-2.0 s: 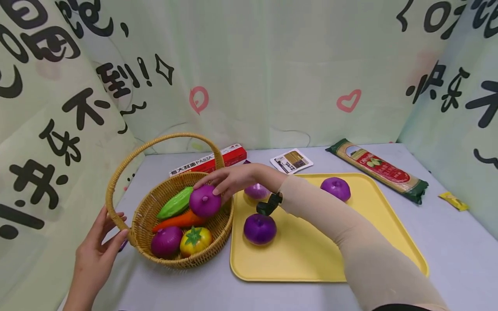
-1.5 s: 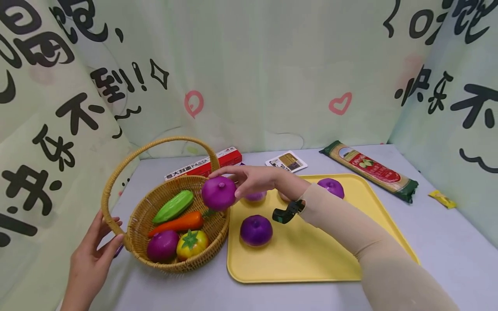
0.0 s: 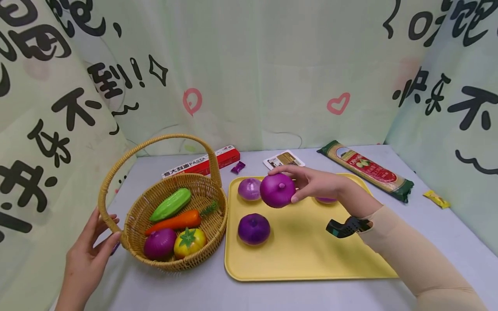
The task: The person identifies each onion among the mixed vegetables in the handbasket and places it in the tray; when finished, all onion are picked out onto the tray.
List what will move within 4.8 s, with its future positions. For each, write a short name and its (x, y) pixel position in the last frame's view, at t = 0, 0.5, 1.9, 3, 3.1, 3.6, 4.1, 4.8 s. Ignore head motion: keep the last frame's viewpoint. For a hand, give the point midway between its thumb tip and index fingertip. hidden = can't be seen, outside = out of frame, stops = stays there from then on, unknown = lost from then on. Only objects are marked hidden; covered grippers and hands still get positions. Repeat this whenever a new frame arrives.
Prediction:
magenta-purple onion: (277, 190) (287, 199) (298, 228) (302, 236) stops
right hand: (284, 188) (294, 196) (304, 223) (312, 210) (312, 208) (310, 203) (295, 194) (262, 192)

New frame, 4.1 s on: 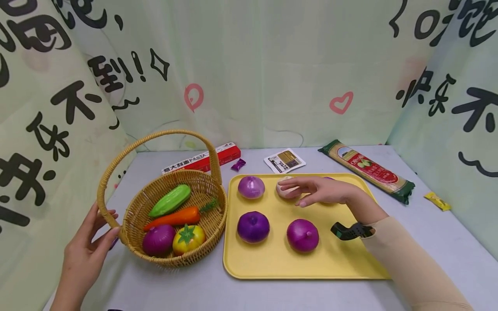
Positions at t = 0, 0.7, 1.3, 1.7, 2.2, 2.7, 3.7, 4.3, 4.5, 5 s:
right hand: (295, 193) (262, 191) (229, 193) (209, 198) (191, 202) (171, 211) (159, 222) (159, 230) (162, 235) (161, 240)

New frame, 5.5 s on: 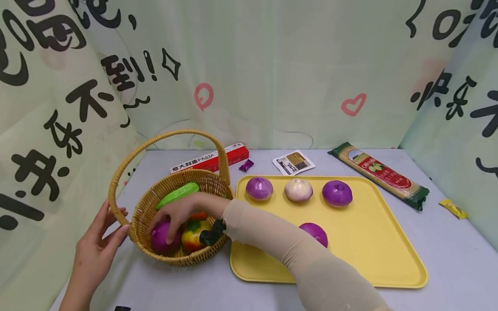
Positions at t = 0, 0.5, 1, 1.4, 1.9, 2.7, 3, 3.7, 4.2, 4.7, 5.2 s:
magenta-purple onion: (165, 238) (164, 227) (173, 212) (183, 206) (190, 203) (208, 200) (219, 199) (232, 199) (244, 199) (258, 197) (271, 198)
right hand: (167, 236) (166, 228) (174, 214) (184, 206) (190, 203) (210, 200) (219, 200) (234, 200) (246, 199) (258, 198) (271, 198)

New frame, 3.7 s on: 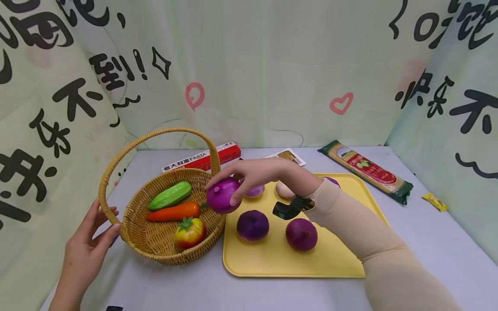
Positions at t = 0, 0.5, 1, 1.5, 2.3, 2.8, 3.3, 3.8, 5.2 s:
magenta-purple onion: (223, 195) (235, 195) (248, 194) (260, 193) (291, 197) (322, 197) (344, 205) (348, 219) (344, 230)
right hand: (226, 197) (237, 196) (249, 195) (261, 194) (292, 197) (324, 196) (345, 201) (351, 214) (348, 223)

